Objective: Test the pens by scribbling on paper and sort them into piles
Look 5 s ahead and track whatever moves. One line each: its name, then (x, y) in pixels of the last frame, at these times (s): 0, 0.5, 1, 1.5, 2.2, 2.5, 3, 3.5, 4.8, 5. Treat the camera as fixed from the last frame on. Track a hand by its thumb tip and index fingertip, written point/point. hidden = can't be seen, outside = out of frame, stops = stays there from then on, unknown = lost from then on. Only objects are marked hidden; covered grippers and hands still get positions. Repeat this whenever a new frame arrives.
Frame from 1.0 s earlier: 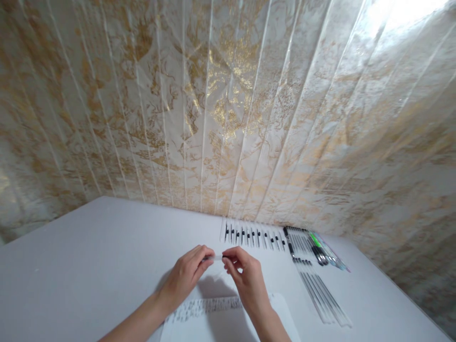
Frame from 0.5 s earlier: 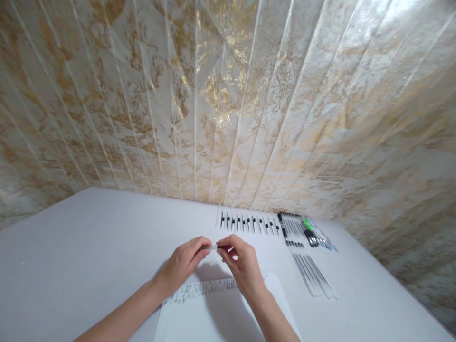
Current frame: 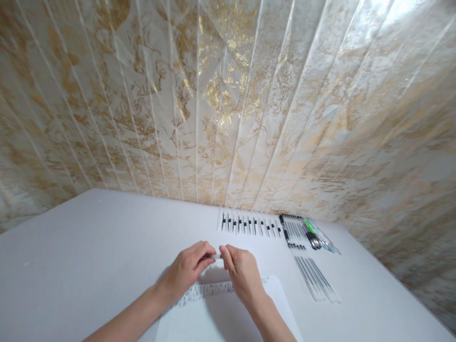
clear pen with black end: (212, 256) (211, 256) (210, 254) (211, 258) (211, 257) (212, 258) (206, 247) (284, 261) (294, 283) (293, 283)
left hand: (214, 257)/(215, 261) (213, 257)/(214, 262) (212, 256)/(213, 260) (212, 258)/(213, 262) (215, 258)/(214, 263) (215, 256)/(214, 264) (212, 245)/(213, 247) (224, 282)/(233, 262) (220, 298)/(230, 273) (219, 298)/(230, 273)
right hand: (222, 244)/(225, 268) (224, 243)/(227, 269) (221, 248)/(223, 260) (225, 247)/(225, 258) (222, 249)/(227, 265) (221, 247)/(228, 264) (223, 244)/(218, 258) (257, 253)/(251, 256) (272, 278)/(274, 289) (271, 278)/(272, 288)

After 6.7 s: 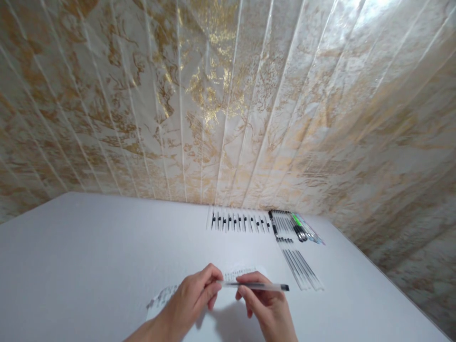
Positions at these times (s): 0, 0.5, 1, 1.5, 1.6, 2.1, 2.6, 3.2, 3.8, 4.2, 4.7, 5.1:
clear pen with black end: (255, 286) (270, 261) (315, 270) stops
clear pen barrel: hidden hidden (211, 217) (211, 217) (211, 216) (212, 216) (213, 215) (205, 251) (204, 255) (192, 248) (194, 243) (195, 243)
black ink refill: hidden hidden (215, 219) (215, 219) (215, 219) hidden hidden hidden hidden (213, 246) (225, 236) (227, 236)
small black pen end plug: hidden hidden hidden hidden hidden hidden hidden hidden hidden (196, 244) (225, 244) (225, 244)
left hand: (221, 281)/(220, 292) (232, 323)/(238, 309) (221, 325)/(235, 315) (213, 247)/(220, 239) (209, 229)/(217, 218) (217, 216)/(218, 207) (218, 219)/(220, 210) (197, 253)/(214, 253) (195, 260)/(201, 258) (195, 247)/(199, 251) stops
right hand: (239, 285)/(235, 284) (265, 262)/(257, 272) (315, 261)/(307, 259) (322, 258)/(311, 256) (321, 258)/(311, 255) (319, 257)/(312, 254) (318, 257)/(311, 254) (316, 255)/(308, 251) (225, 256)/(215, 252) (236, 246)/(231, 249) (248, 236)/(246, 240) (250, 235)/(249, 239)

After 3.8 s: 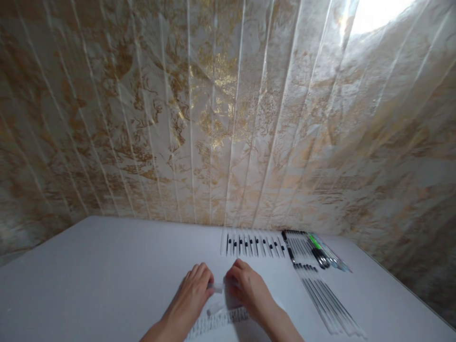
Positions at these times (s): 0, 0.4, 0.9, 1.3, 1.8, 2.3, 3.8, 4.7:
clear pen barrel: (216, 286) (202, 278) (205, 271) (206, 271) (211, 275) (212, 277) (225, 286) (226, 284)
black ink refill: hidden (225, 275) (236, 264) (239, 264) (219, 272) hidden hidden hidden
small black pen end plug: hidden (208, 278) (238, 278) (238, 278) (238, 278) (241, 273) hidden (243, 287)
left hand: (206, 291)/(212, 289) (206, 275)/(210, 280) (204, 276)/(207, 281) (205, 276)/(208, 280) (211, 278)/(216, 280) (214, 280)/(219, 283) (225, 289)/(233, 289) (226, 289)/(234, 290)
right hand: (238, 287)/(227, 282) (250, 275)/(244, 278) (261, 264)/(260, 268) (264, 263)/(263, 267) (252, 277)/(244, 273) (246, 275)/(238, 275) (237, 267)/(254, 296) (240, 272)/(246, 284)

